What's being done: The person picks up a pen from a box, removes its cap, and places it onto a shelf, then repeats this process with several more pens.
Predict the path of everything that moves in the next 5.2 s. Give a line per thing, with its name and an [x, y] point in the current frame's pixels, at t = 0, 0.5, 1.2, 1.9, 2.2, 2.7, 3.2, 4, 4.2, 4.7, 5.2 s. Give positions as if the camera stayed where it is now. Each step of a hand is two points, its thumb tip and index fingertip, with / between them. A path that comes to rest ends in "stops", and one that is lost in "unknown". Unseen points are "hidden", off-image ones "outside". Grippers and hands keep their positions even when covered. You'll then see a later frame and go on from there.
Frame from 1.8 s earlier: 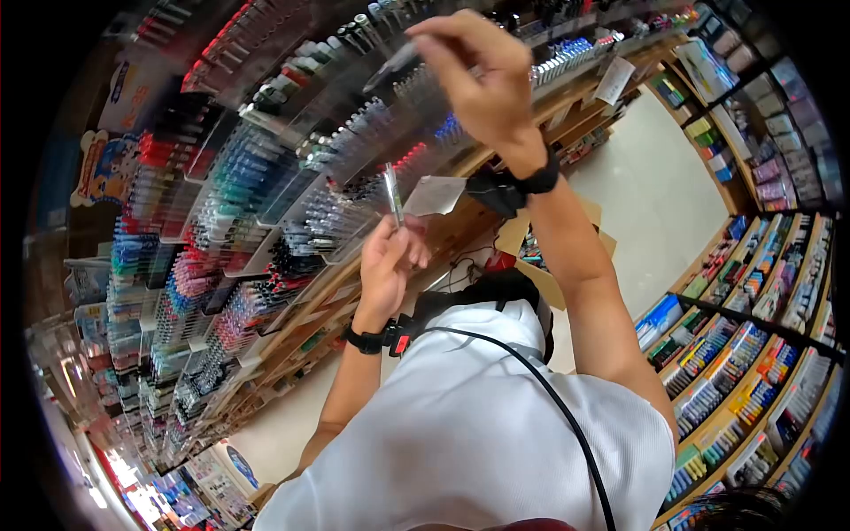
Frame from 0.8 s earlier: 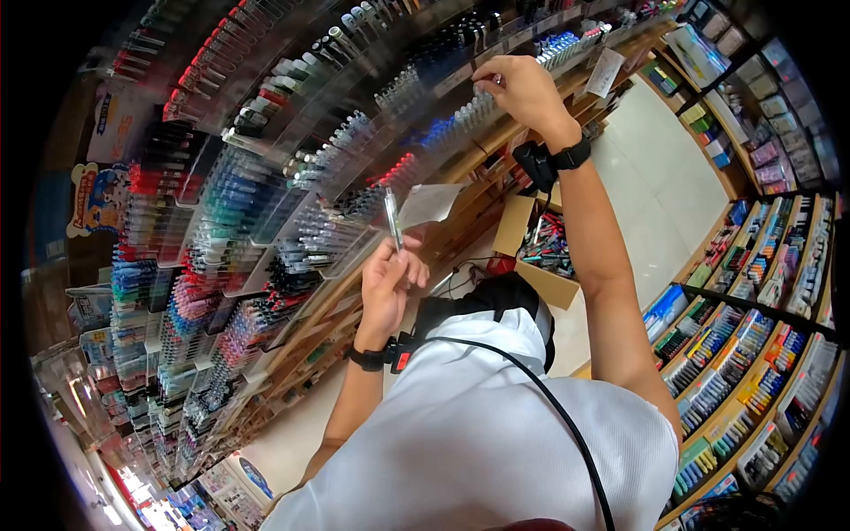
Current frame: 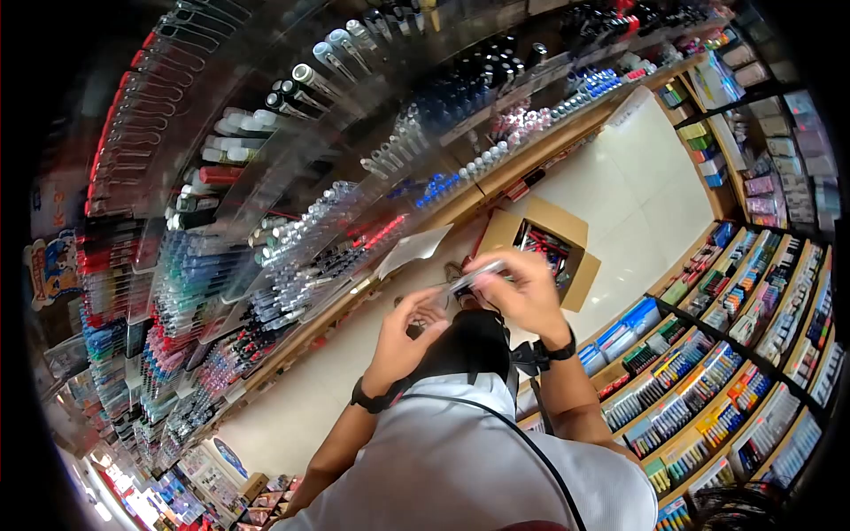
silver and clear pen: [467, 279] [494, 131] hidden hidden hidden hidden hidden hidden hidden hidden hidden
blue pen: hidden hidden hidden hidden hidden hidden [402, 213] [420, 198] hidden hidden hidden
left hand: [441, 321]/[438, 293] [417, 314]/[419, 296] [408, 336]/[412, 318] [418, 348]/[422, 332] [416, 347]/[420, 330] [424, 346]/[428, 329] [428, 345]/[432, 329] [432, 342]/[436, 326] stops
right hand: [476, 272]/[472, 263] [492, 129]/[496, 122] [445, 254]/[456, 242] [437, 169]/[439, 163] [429, 171]/[432, 162] [411, 195]/[411, 181] [395, 198]/[400, 183] [408, 203]/[407, 190] [405, 195]/[404, 184] [411, 187]/[411, 173] [401, 200]/[403, 185]

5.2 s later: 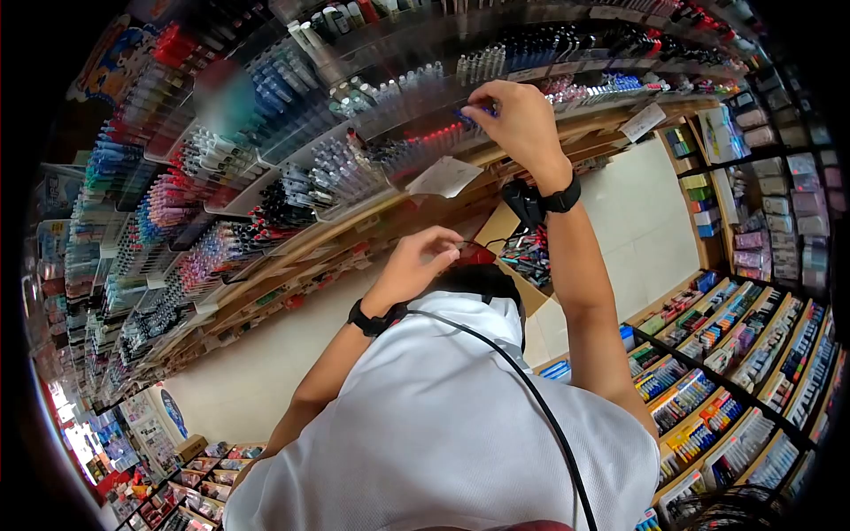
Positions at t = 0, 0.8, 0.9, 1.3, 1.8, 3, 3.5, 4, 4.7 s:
right hand: [470, 106]/[475, 97] [610, 109]/[602, 90] [609, 108]/[602, 88] [588, 105]/[585, 84] [578, 108]/[576, 89] [566, 92]/[565, 85] [574, 89]/[577, 81] stops

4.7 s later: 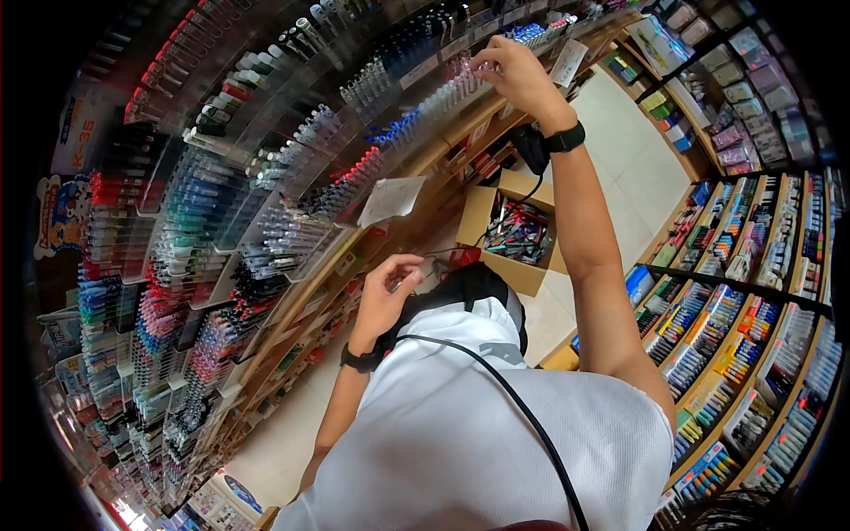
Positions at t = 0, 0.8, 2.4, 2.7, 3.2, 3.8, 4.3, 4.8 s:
right hand: [478, 65]/[474, 58] [478, 67]/[485, 50] [474, 57]/[470, 48] [485, 42]/[480, 32] [517, 22]/[512, 17] [484, 57]/[478, 48] [477, 62]/[471, 45] [481, 71]/[472, 45]

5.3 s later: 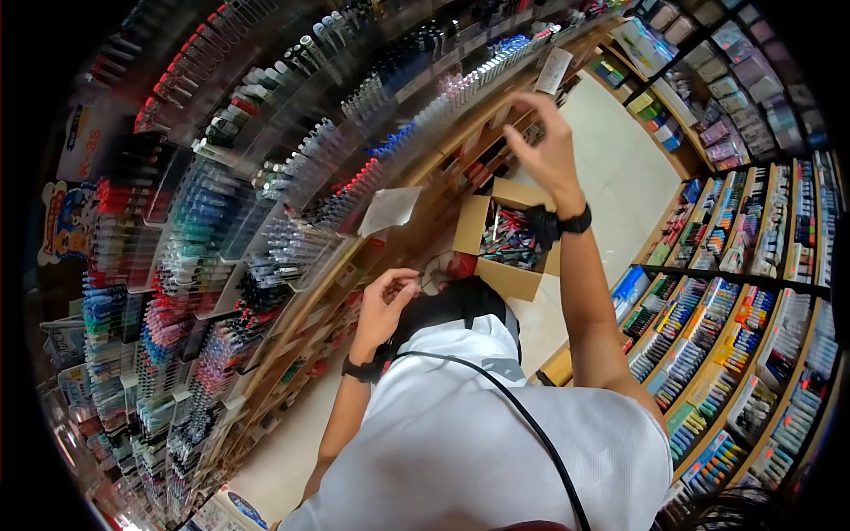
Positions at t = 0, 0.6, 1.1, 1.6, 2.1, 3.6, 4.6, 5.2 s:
white scribble paper pad: [554, 72] [554, 72] [554, 72] [554, 72] [554, 72] [560, 59] [565, 90] [549, 74]
left hand: [414, 283]/[416, 272] [465, 326]/[466, 318] [489, 352]/[483, 345] [565, 326]/[558, 322] [644, 267]/[636, 264] [554, 46]/[545, 46] [545, 63]/[541, 64] [534, 58]/[530, 60]
right hand: [509, 125]/[513, 96] [482, 342]/[477, 331] [548, 362]/[545, 353] [658, 307]/[657, 297] [688, 270]/[687, 262] [638, 82]/[631, 76] [611, 58]/[604, 54] [622, 32]/[616, 27]

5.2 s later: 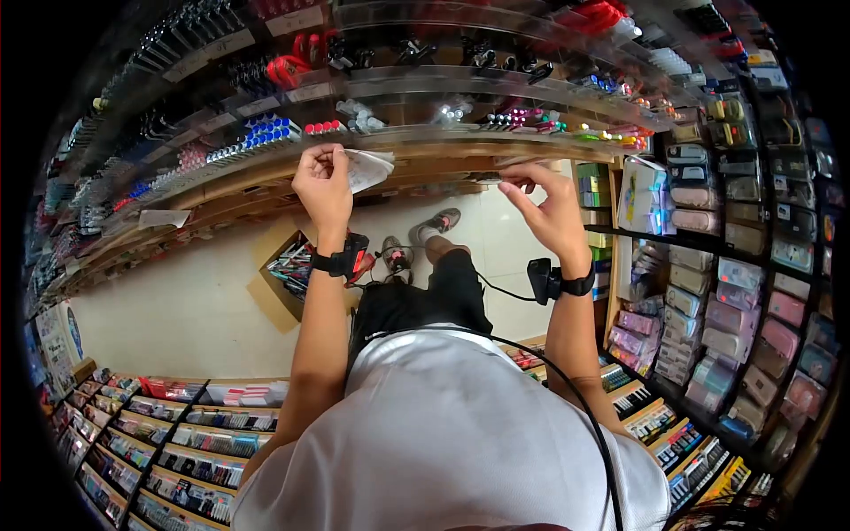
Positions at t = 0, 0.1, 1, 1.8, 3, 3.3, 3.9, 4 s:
left hand: [340, 144]/[337, 144] [342, 142]/[339, 142] [391, 189]/[382, 166] [471, 206]/[475, 165] [457, 218]/[458, 192] stops
right hand: [506, 180]/[509, 166] [514, 174]/[518, 162] [471, 167]/[492, 111] [528, 144]/[554, 115] [576, 116]/[582, 111] [564, 120]/[571, 113] [546, 122]/[556, 119] [546, 123]/[555, 121]

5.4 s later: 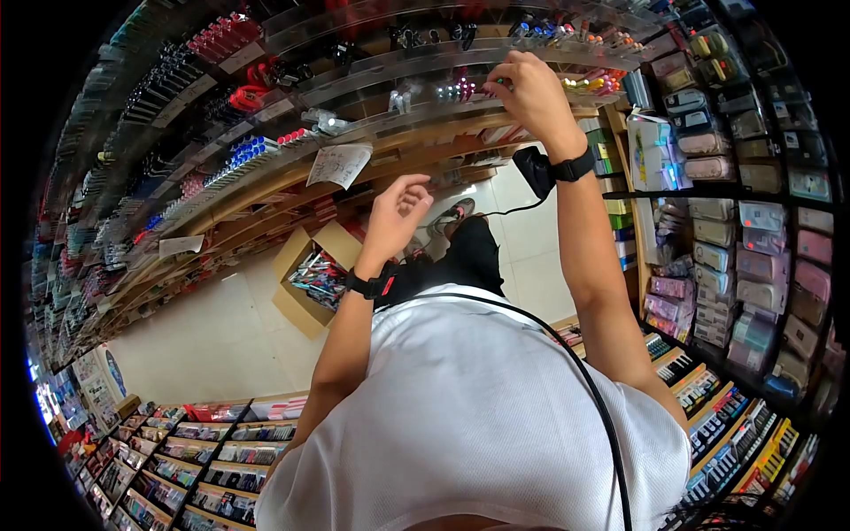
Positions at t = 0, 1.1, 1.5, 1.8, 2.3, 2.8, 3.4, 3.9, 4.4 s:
left hand: [430, 197]/[428, 178] [418, 194]/[416, 176] [418, 194]/[417, 176] [420, 194]/[418, 177] [423, 197]/[423, 179] [463, 123]/[468, 93] [463, 96]/[467, 69] [469, 103]/[464, 68] [469, 101]/[456, 67]
right hand: [490, 79]/[492, 71] [485, 78]/[480, 69] [508, 76]/[498, 64] [508, 71]/[497, 55] [495, 83]/[484, 67] [486, 95]/[475, 78] [488, 91]/[479, 79] [485, 88]/[481, 68] [470, 72]/[481, 69]

